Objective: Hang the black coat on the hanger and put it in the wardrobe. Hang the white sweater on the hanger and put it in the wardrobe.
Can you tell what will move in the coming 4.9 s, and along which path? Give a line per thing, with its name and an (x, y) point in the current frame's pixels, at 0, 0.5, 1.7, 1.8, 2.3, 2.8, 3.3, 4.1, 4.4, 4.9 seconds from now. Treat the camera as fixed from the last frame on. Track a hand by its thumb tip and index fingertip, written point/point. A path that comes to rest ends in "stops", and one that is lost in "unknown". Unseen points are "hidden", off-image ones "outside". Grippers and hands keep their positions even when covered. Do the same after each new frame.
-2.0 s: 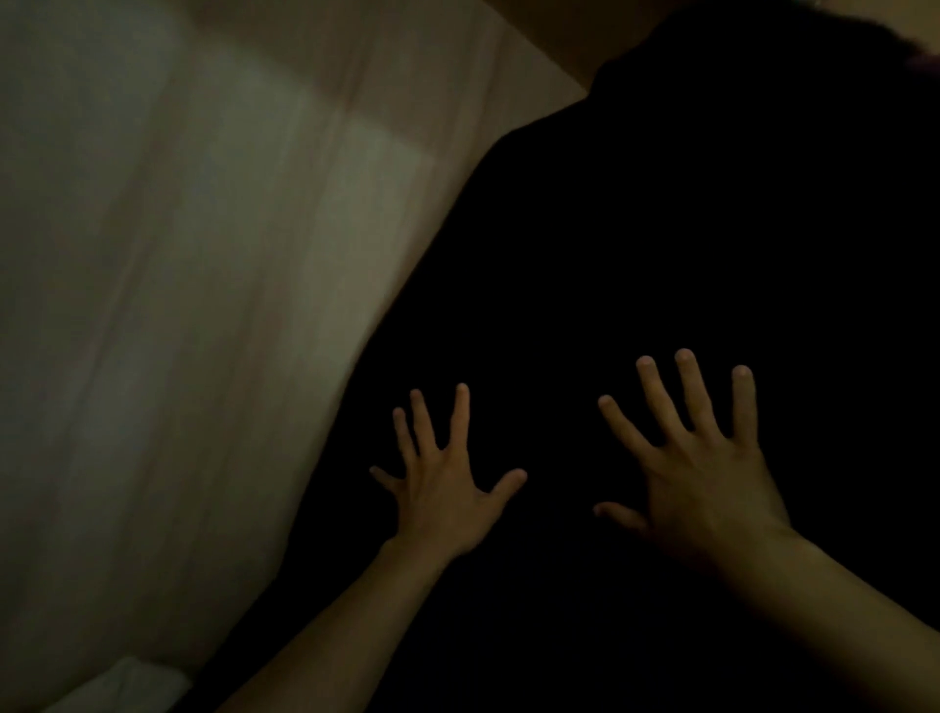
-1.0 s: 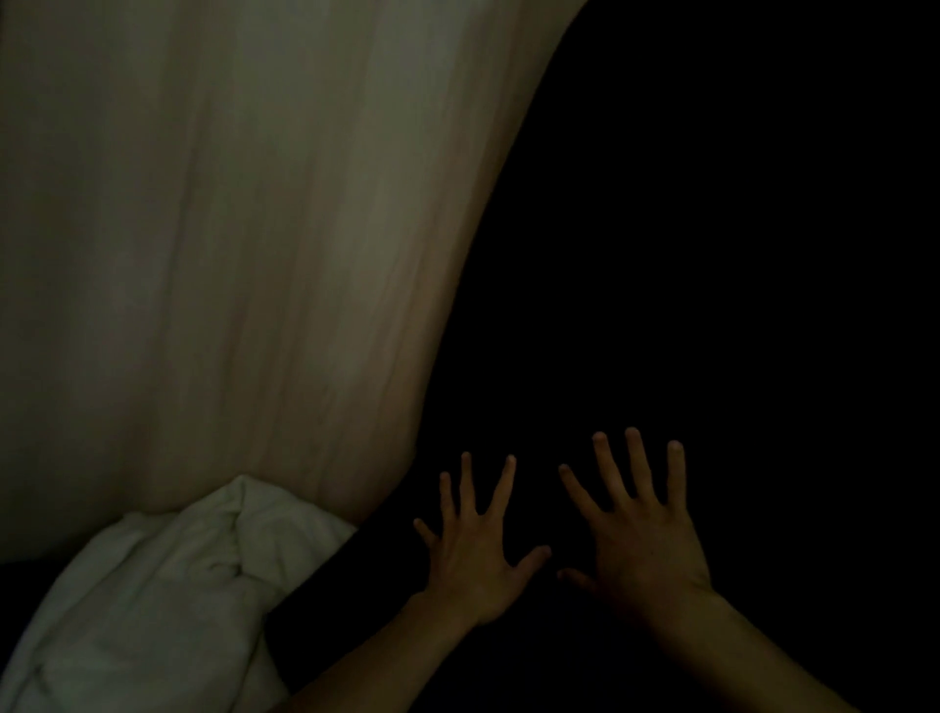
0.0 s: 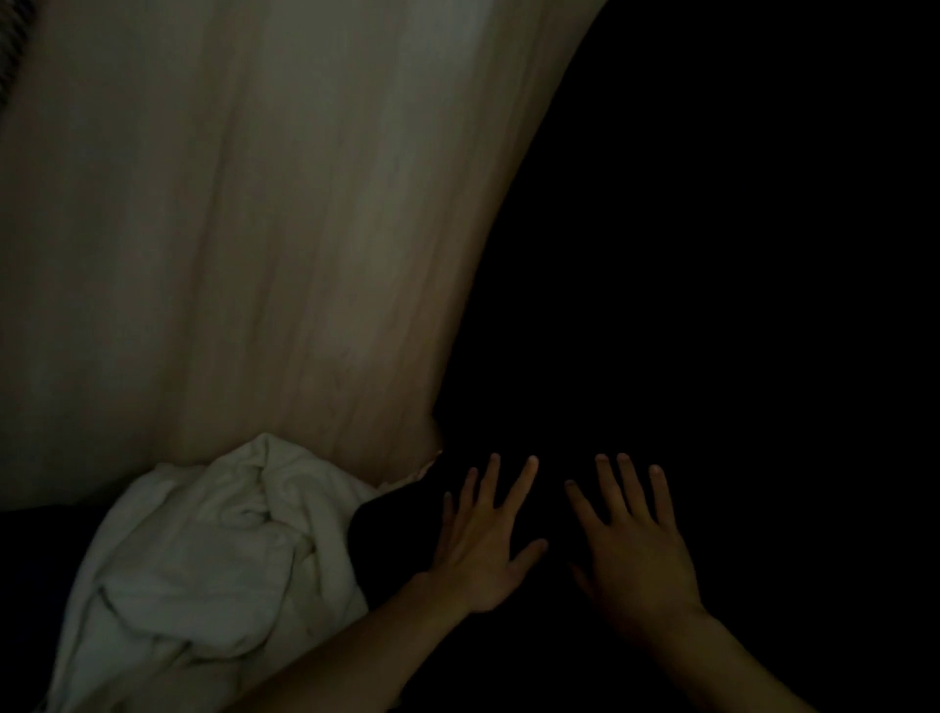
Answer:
left hand: (548, 539)/(531, 458) (534, 586)/(523, 496) unknown
right hand: (560, 545)/(570, 463) (557, 624)/(575, 522) unknown

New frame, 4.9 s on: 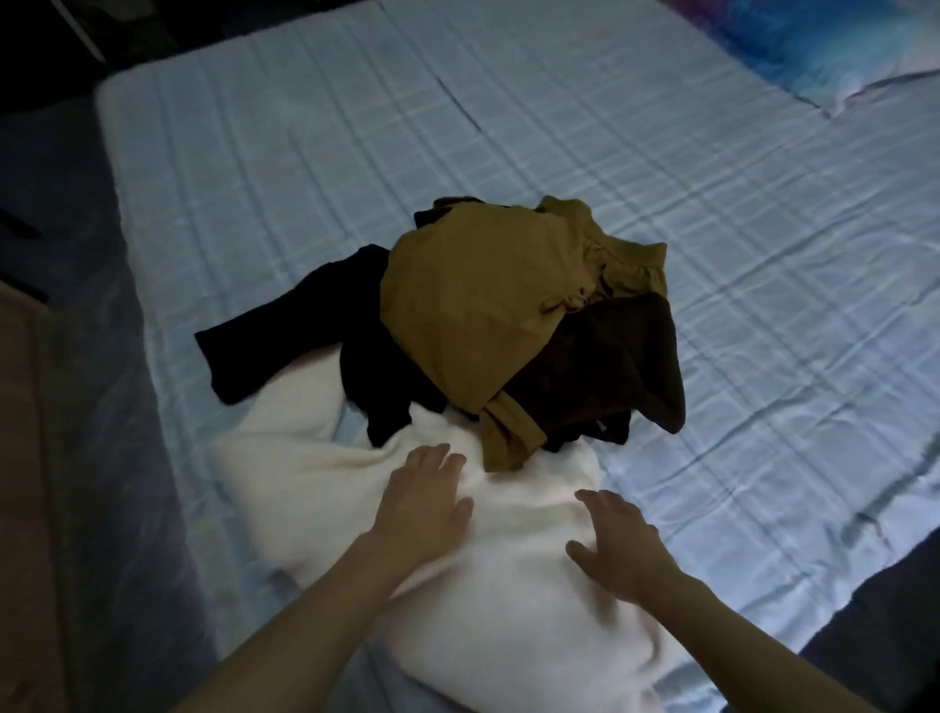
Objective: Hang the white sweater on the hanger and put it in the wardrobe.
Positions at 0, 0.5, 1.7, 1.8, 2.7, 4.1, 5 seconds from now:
white sweater on purple hanger: (492, 573) (485, 576) (471, 601) (472, 599) (645, 547) hidden hidden
left hand: (471, 492)/(463, 448) (466, 496)/(459, 438) (427, 546)/(410, 477) (418, 530)/(412, 481) unknown
right hand: (564, 537)/(578, 483) (545, 551)/(571, 493) (572, 577)/(559, 541) (575, 573)/(560, 539) outside unknown

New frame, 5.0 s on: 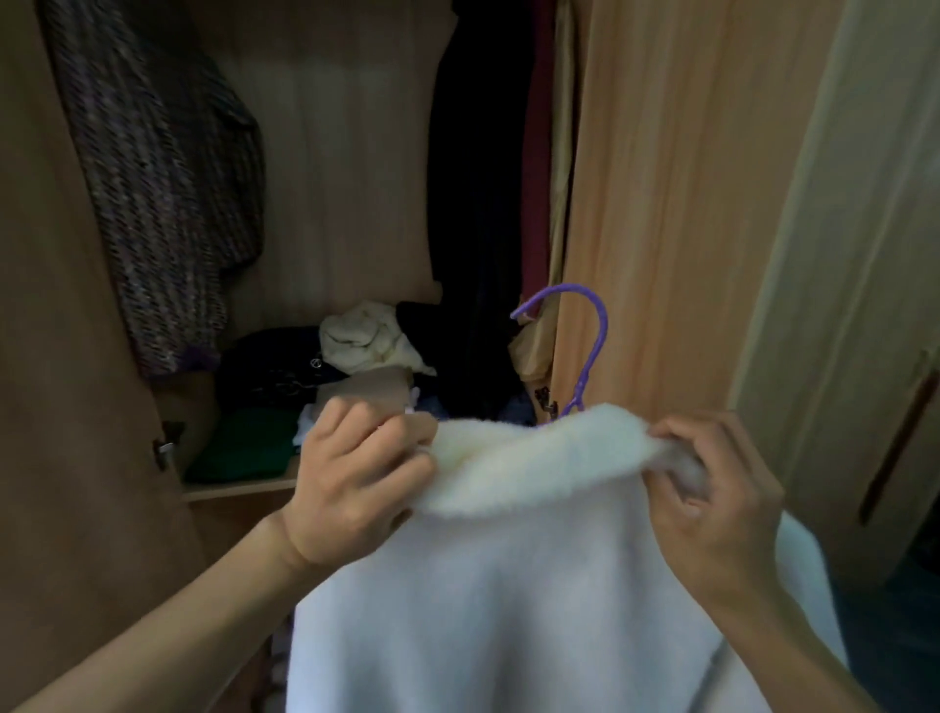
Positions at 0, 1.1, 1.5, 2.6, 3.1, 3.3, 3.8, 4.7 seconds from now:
white sweater on purple hanger: (529, 588) (192, 407) (201, 370) (340, 267) (295, 191) (310, 173) (350, 135) (399, 68)
left hand: (417, 448)/(411, 466) (218, 377)/(229, 356) (208, 358)/(220, 328) (321, 262)/(316, 268) (301, 180)/(302, 177) (306, 146)/(305, 137) (315, 74)/(307, 58) outside
right hand: (656, 454)/(657, 433) (392, 356)/(383, 325) (333, 309)/(339, 317) (400, 257)/(408, 255) (390, 181)/(393, 162) (391, 148)/(390, 128) (401, 77)/(395, 57) outside

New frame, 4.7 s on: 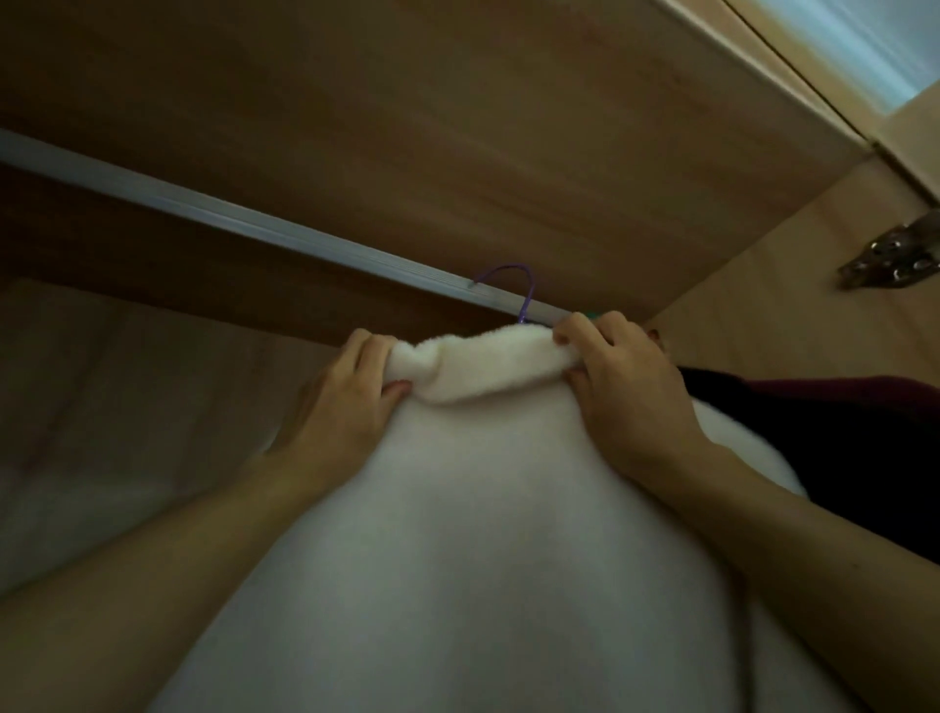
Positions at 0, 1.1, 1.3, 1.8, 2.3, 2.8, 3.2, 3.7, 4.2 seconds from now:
white sweater on purple hanger: (477, 537) (649, 645) (647, 654) outside outside outside outside stops
left hand: (403, 381)/(394, 357) (573, 464)/(536, 423) (569, 487)/(515, 433) (503, 562)/(446, 510) (541, 654)/(477, 577) outside/(538, 666) outside/(580, 712) outside outside
right hand: (570, 370)/(562, 339) (570, 469)/(564, 399) (568, 487)/(557, 403) (561, 538)/(557, 433) outside/(567, 600) outside/(613, 685) outside outside outside

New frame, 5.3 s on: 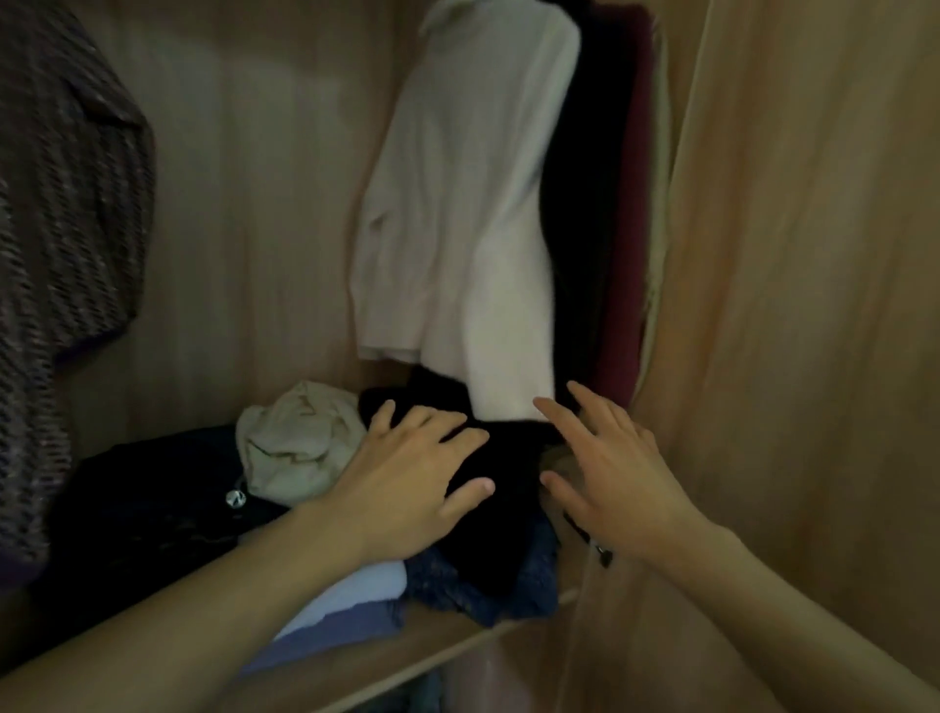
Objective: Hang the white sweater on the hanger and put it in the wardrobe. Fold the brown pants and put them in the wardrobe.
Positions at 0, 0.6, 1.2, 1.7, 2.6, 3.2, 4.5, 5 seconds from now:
left hand: (490, 477)/(488, 424) outside/(930, 703) unknown
right hand: (540, 469)/(539, 390) outside unknown

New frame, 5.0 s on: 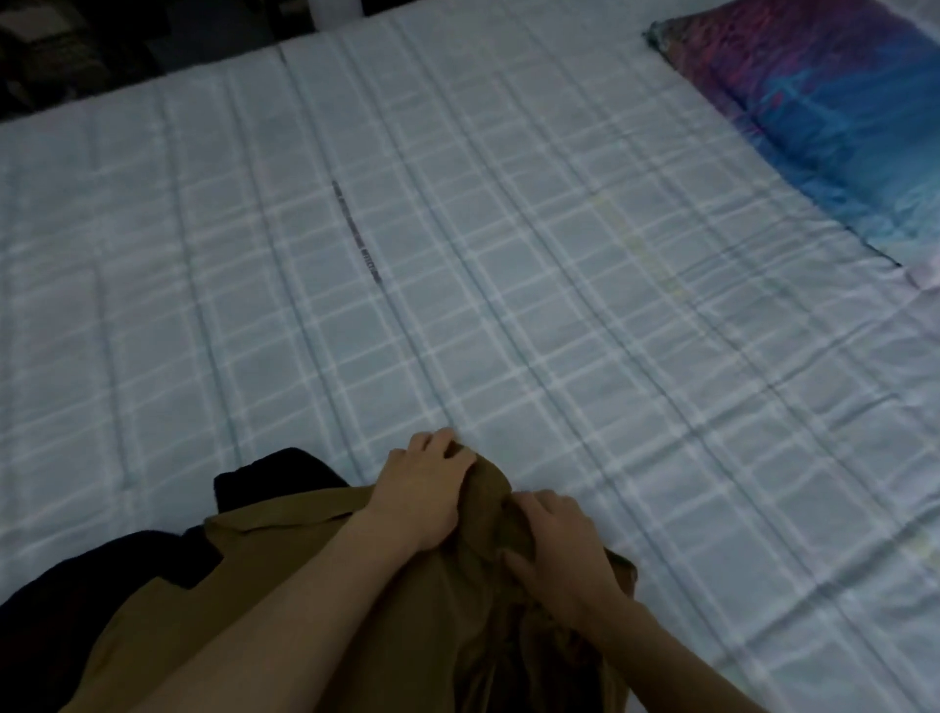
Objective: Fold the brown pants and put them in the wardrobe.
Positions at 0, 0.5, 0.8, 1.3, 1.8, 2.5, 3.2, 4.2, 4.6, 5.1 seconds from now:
brown pants: (404, 610) (387, 638) outside hidden hidden hidden hidden hidden hidden hidden
left hand: (450, 490)/(471, 450) (430, 470)/(430, 467) (357, 484)/(362, 480) unknown
right hand: (498, 547)/(505, 496) (513, 556)/(520, 539) (480, 670)/(489, 614) unknown

